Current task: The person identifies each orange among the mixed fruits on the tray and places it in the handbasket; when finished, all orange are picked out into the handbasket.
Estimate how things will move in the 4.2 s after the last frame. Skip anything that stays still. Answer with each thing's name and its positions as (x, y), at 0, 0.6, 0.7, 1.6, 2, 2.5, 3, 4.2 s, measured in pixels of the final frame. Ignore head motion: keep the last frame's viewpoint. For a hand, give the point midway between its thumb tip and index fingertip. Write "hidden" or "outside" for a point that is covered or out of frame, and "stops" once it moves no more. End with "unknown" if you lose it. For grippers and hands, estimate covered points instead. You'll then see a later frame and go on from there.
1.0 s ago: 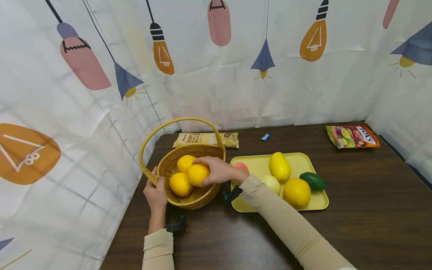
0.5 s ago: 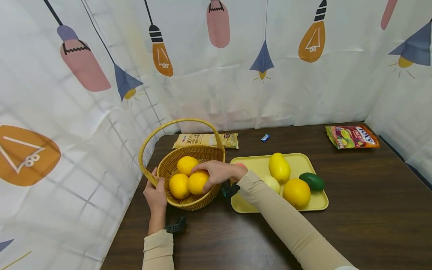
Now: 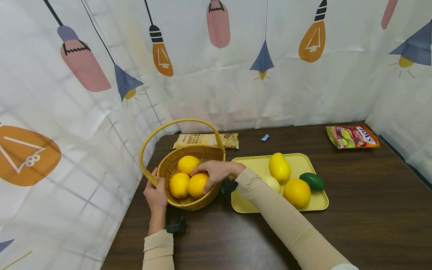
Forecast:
right hand: (189, 185) (188, 190) (188, 190) (187, 188) (187, 184) (193, 186) (204, 187) (258, 177)

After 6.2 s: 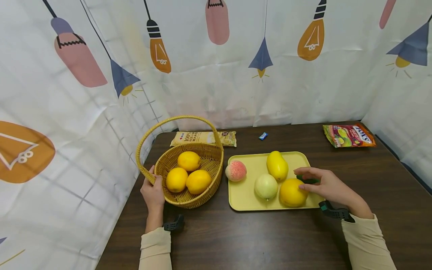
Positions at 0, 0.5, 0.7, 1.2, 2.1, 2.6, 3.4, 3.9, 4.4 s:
orange: (293, 193) (291, 194) (290, 194) (290, 194) (286, 177) (274, 165) (254, 162) (239, 163) (228, 163)
right hand: (292, 180) (288, 187) (285, 188) (282, 190) (279, 174) (268, 162) (245, 159) (229, 160) (219, 161)

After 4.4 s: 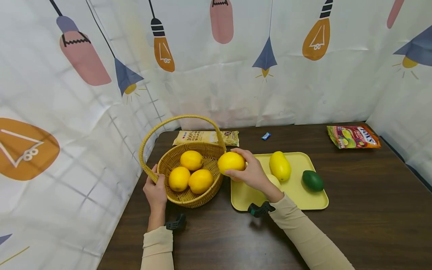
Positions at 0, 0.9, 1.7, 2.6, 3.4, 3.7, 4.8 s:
orange: (232, 164) (225, 161) (213, 158) (205, 158) stops
right hand: (222, 161) (217, 161) (204, 157) (196, 157) stops

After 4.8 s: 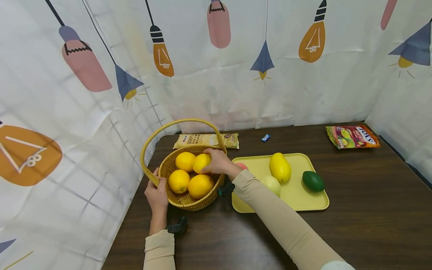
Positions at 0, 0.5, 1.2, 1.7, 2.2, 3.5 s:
right hand: (194, 162) (195, 162) (196, 161) (200, 165) (211, 168) (245, 148)

